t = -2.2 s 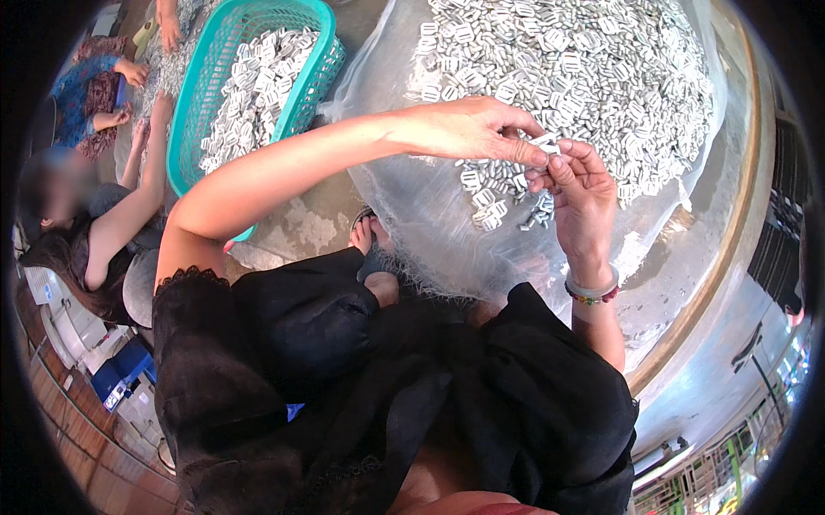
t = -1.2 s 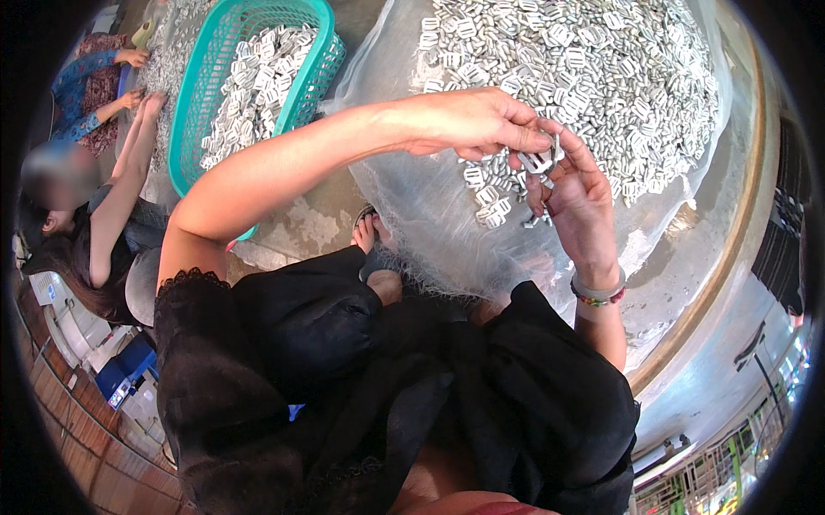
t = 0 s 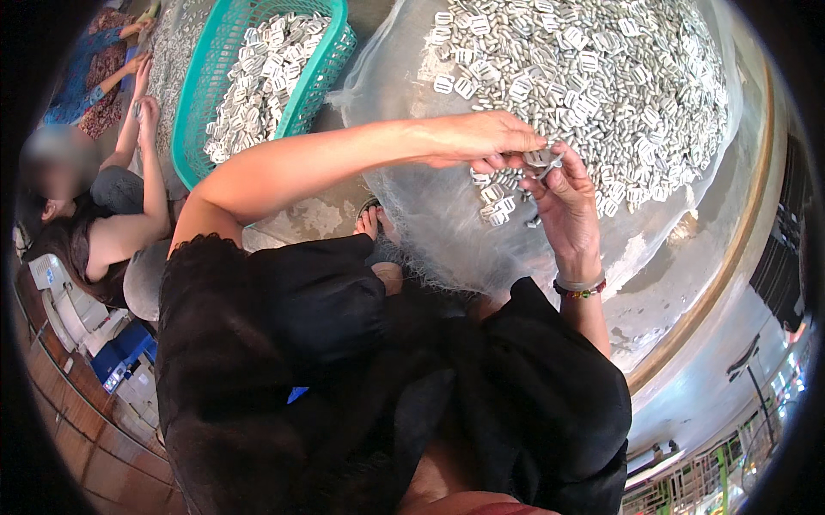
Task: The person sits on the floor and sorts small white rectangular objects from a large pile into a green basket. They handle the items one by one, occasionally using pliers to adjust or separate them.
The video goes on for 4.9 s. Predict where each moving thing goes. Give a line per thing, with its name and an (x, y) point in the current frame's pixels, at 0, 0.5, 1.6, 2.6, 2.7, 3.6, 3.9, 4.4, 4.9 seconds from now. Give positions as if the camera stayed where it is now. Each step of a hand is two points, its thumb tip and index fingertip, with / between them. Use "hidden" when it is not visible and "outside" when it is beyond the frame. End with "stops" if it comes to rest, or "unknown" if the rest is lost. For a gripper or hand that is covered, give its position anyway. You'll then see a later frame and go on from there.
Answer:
interlocked silver metal buckles: (540, 162) (527, 181) (548, 175) (545, 174) (557, 172) (537, 165) (554, 151) (533, 143) (560, 150)
left hand: (548, 138)/(541, 163) (522, 174)/(498, 181) (528, 173)/(522, 152) (545, 154)/(516, 139) (552, 140)/(540, 116) (553, 142)/(539, 167) (566, 119)/(542, 165) (556, 121)/(553, 132) (547, 177)/(544, 137)
right hand: (557, 171)/(553, 146) (551, 179)/(539, 164) (518, 191)/(542, 142) (540, 180)/(536, 152) (572, 168)/(546, 158) (531, 184)/(549, 161) (559, 169)/(569, 140) (540, 162)/(543, 130) (572, 158)/(569, 131)

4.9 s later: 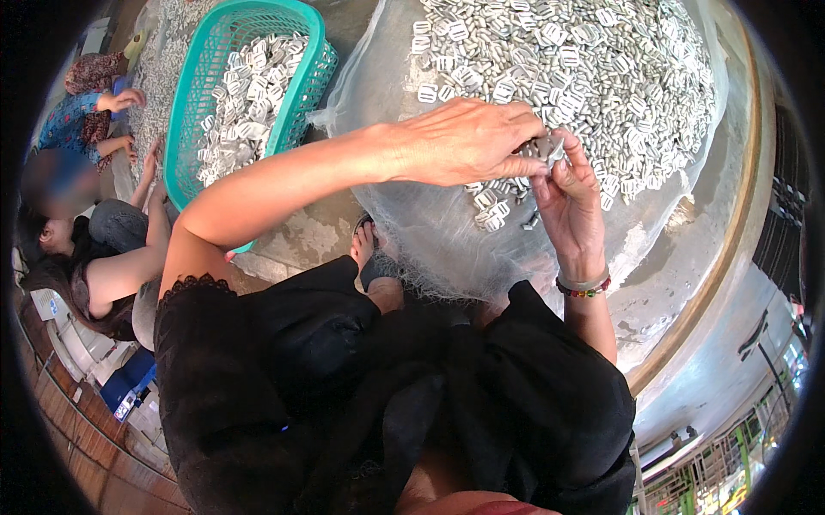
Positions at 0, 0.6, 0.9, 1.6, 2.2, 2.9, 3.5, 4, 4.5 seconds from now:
interlocked silver metal buckles: (548, 151) (514, 183) (524, 173) (555, 189) (573, 185) hidden hidden hidden hidden
left hand: (537, 179)/(530, 139) (499, 203)/(485, 180) (523, 197)/(491, 175) (523, 178)/(532, 163) (549, 185)/(552, 176) (568, 192)/(549, 188) (599, 177)/(578, 176) (579, 186)/(563, 186) (583, 189)/(566, 190)
right hand: (561, 157)/(556, 130) (529, 185)/(520, 162) (536, 175)/(522, 148) (582, 159)/(548, 167) (591, 161)/(557, 164) (591, 175)/(574, 184) (597, 159)/(564, 176) (575, 176)/(585, 167) (591, 178)/(583, 184)

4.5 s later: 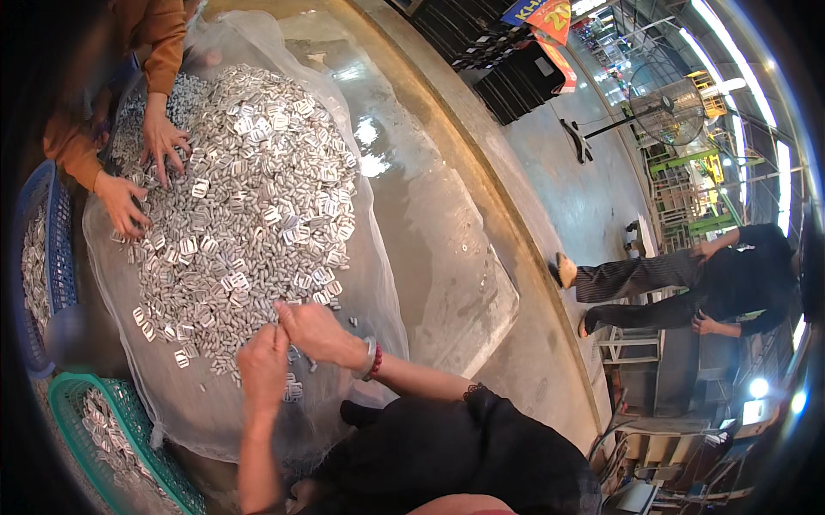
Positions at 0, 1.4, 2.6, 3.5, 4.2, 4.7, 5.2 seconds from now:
interlocked silver metal buckles: hidden (298, 333) (274, 332) (259, 320) (303, 284) (289, 300) (255, 286)
left hand: (281, 329)/(275, 343) (290, 350)/(285, 334) (259, 315)/(270, 309) (253, 327)/(260, 314) (299, 295)/(297, 291) (71, 361)/(67, 361) (245, 306)/(248, 270)
right hand: (281, 313)/(288, 317) (294, 294)/(304, 341) (282, 329)/(278, 321) (265, 318)/(261, 312) (314, 287)/(304, 270) (284, 304)/(276, 282) (256, 266)/(238, 267)

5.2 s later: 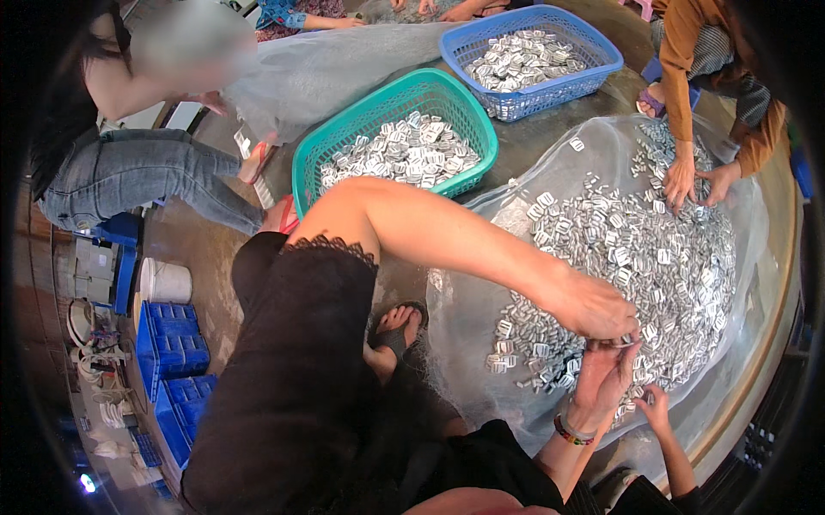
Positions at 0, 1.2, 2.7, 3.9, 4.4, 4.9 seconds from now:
interlocked silver metal buckles: (619, 340) (513, 184) (508, 234) (491, 260) (496, 260) (501, 242)
left hand: (603, 333)/(631, 331) (511, 193)/(502, 206) (500, 232)/(502, 237) (485, 255)/(494, 258) (487, 249)/(499, 257) (488, 238)/(506, 225)
right hand: (636, 339)/(630, 319) (515, 180)/(520, 189) (522, 237)/(521, 228) (492, 267)/(502, 253) (504, 261)/(507, 253) (508, 255)/(513, 247)

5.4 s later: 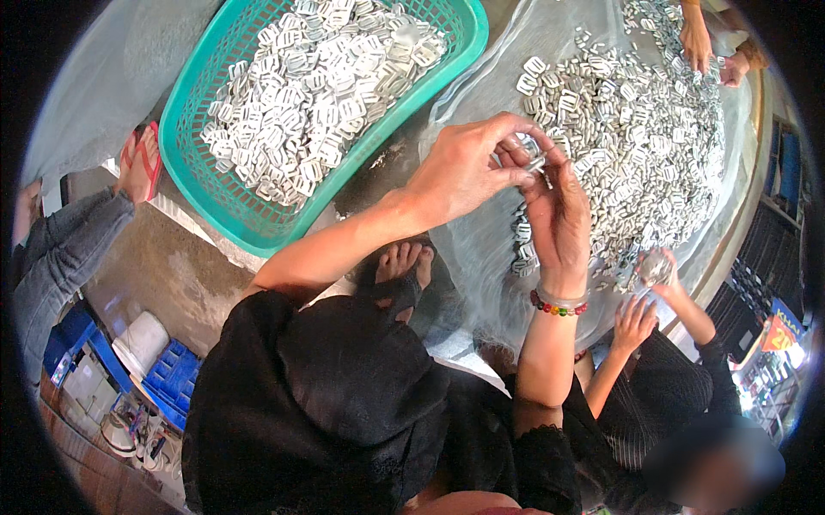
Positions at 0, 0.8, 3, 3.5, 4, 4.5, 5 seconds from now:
interlocked silver metal buckles: (532, 156) (521, 164) (539, 191) (531, 222) (523, 224) (520, 221) (536, 209)
left hand: (531, 179)/(534, 138) (510, 165)/(513, 144) (536, 221)/(538, 176) (533, 248)/(521, 208) (519, 249)/(512, 210) (522, 247)/(509, 212) (521, 234)/(530, 177)
right hand: (564, 165)/(543, 139) (525, 196)/(535, 159) (542, 197)/(546, 187) (536, 225)/(537, 216) (524, 227)/(528, 218) (530, 215)/(527, 210) (552, 201)/(550, 189)

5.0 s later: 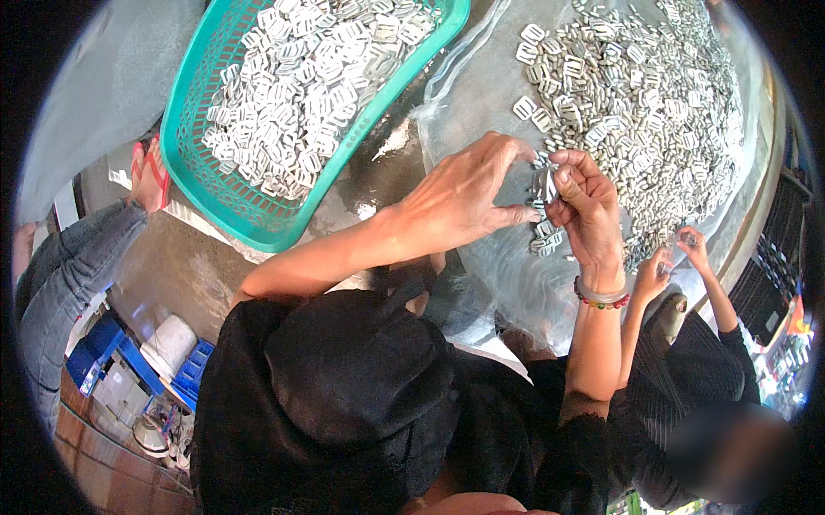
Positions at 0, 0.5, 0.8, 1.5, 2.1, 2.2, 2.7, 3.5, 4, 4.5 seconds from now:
interlocked silver metal buckles: (545, 183) (531, 192) (525, 174) (530, 179) (531, 195) (505, 201) (503, 142) hidden (721, 169) (663, 160)
left hand: (529, 210)/(533, 147) (510, 212)/(543, 171) (512, 195)/(535, 153) (511, 189)/(526, 160) (517, 215)/(522, 173) (508, 226)/(493, 189) (488, 164)/(489, 125) unknown
right hand: (561, 172)/(559, 160) (533, 176)/(528, 177) (540, 178)/(536, 156) (530, 191)/(549, 173) (530, 206)/(539, 183) (509, 207)/(511, 186) (511, 157)/(515, 144) unknown

